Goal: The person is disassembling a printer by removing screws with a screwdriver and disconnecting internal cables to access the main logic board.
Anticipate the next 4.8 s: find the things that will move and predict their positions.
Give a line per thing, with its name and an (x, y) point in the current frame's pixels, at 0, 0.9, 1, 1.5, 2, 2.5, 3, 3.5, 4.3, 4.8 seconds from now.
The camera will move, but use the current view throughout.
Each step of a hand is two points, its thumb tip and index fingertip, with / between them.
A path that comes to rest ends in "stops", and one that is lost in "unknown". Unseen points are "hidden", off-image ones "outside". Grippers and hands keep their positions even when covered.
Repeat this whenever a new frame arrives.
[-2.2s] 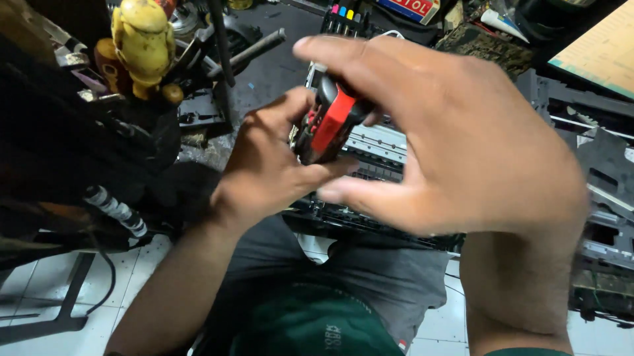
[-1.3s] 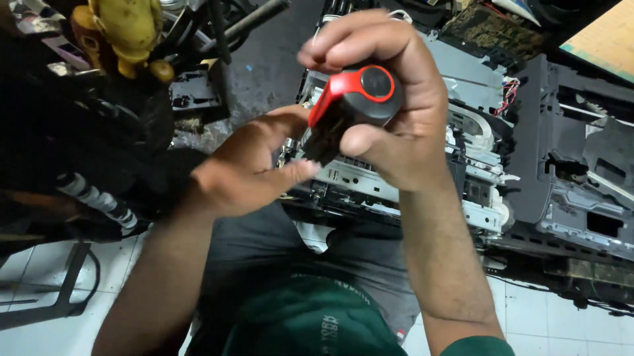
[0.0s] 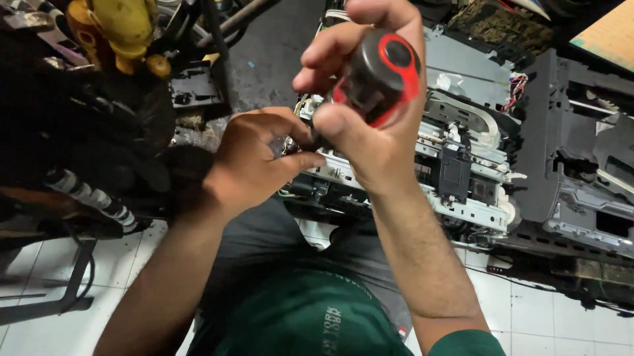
black and red multi-bit screwdriver: (365, 91) (390, 96) (421, 96) (620, 258) outside outside outside (604, 264) (501, 228) (516, 181)
left hand: (326, 161)/(311, 145) (296, 167)/(289, 162) (294, 168)/(286, 166) (293, 163)/(282, 166) (293, 144)/(271, 160) (418, 18)/(402, 14) (409, 55)/(399, 36) (368, 136)/(350, 142) (239, 198)/(240, 193) (270, 171)/(271, 165)
right hand: (322, 118)/(357, 19) (425, 108)/(374, 30) (467, 116)/(415, 26) outside outside outside outside outside (573, 270)/(570, 203) (587, 206)/(558, 151)

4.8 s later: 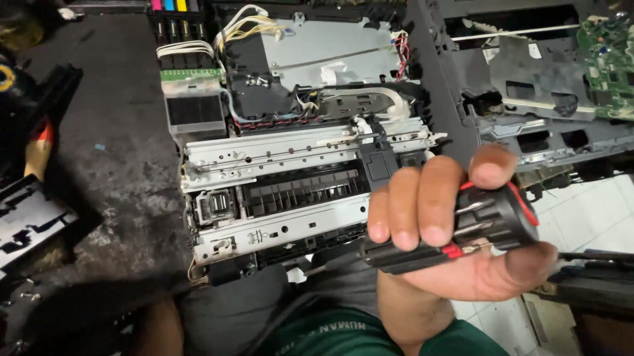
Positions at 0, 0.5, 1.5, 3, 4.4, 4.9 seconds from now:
black and red multi-bit screwdriver: (451, 233) (429, 214) (386, 264) (280, 245) (284, 289) (289, 297)
left hand: (206, 231)/(205, 221) (224, 228)/(222, 216) unknown
right hand: (542, 247)/(481, 183) (499, 228)/(435, 173) (485, 294)/(418, 199) outside/(239, 256) (278, 350)/(264, 307) (284, 346)/(261, 320)

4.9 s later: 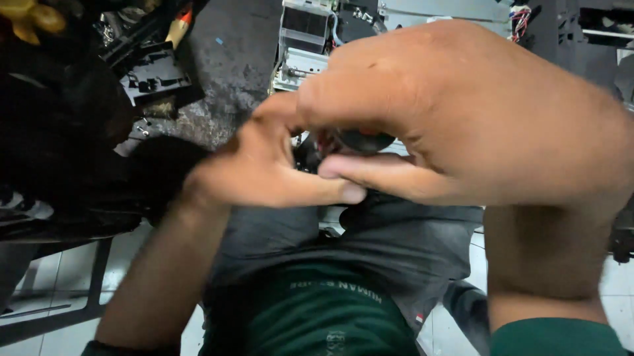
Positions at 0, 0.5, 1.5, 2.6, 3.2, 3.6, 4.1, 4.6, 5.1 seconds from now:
black and red multi-bit screwdriver: (342, 141) (345, 113) (333, 111) (334, 123) (324, 114) (321, 119) (345, 120) (364, 92) (336, 106)
left hand: (360, 192)/(368, 134) (355, 147)/(349, 129) (360, 159)/(325, 127) (338, 173)/(313, 93) (326, 176)/(346, 126) (318, 189)/(338, 133) (343, 186)/(324, 105) (333, 158)/(320, 146) (322, 167)/(325, 152)
right hand: (327, 168)/(315, 143) (336, 168)/(325, 127) (355, 149)/(361, 71) (327, 167)/(373, 44) (351, 145)/(307, 61) (356, 92)/(296, 93) (314, 142)/(316, 87) (314, 134)/(368, 17) (366, 123)/(308, 20)

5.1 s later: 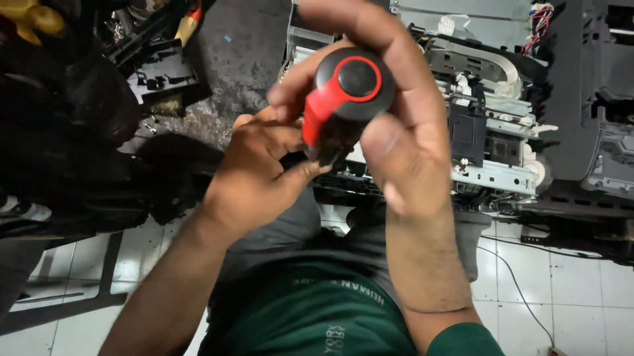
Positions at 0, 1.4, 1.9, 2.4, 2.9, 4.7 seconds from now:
black and red multi-bit screwdriver: (342, 104) (382, 109) (378, 129) (350, 115) (397, 124) outside
left hand: (328, 166)/(330, 151) (327, 166)/(318, 155) (324, 170)/(321, 148) (327, 163)/(330, 151) (285, 148)/(283, 136) (366, 31)/(366, 28)
right hand: (368, 126)/(313, 12) (318, 135)/(375, 55) (313, 147)/(399, 84) (386, 157)/(375, 47) (435, 157)/(405, 40) outside

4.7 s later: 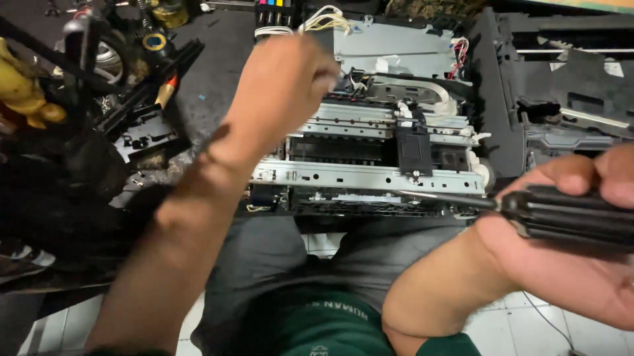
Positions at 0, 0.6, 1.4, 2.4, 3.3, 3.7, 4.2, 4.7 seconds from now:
black and red multi-bit screwdriver: (560, 214) (592, 220) (540, 193) (511, 123) (237, 42) (214, 62) (215, 67) (221, 72)
left hand: (309, 80)/(306, 78) (338, 36)/(347, 40) (223, 205)/(214, 177) (250, 163)/(242, 184) (236, 135)/(239, 125) (221, 138)/(236, 139) (227, 137)/(232, 142) (234, 141)/(237, 138)
right hand: outside/(625, 206) outside (623, 235)/(594, 173) (621, 129)/(586, 45) outside (168, 24)/(180, 7) (174, 40)/(180, 10) (157, 52)/(164, 24)

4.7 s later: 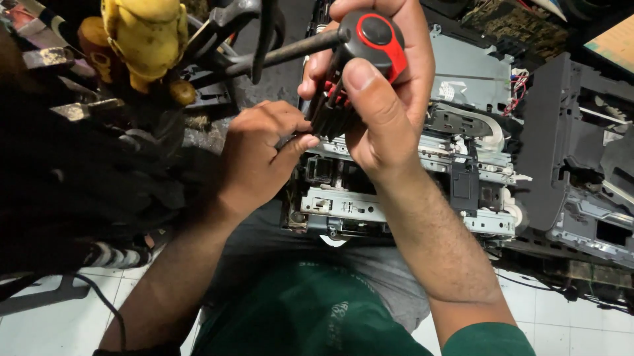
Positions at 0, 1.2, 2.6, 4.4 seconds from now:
black and red multi-bit screwdriver: (352, 74) (360, 80) (363, 97) (329, 95)
left hand: (320, 138)/(313, 129) (325, 133)/(313, 134) (313, 140)/(315, 133) (359, 146)/(358, 97)
right hand: (350, 65)/(342, 20) (363, 79)/(347, 29) (348, 113)/(341, 58) (306, 113)/(306, 64)

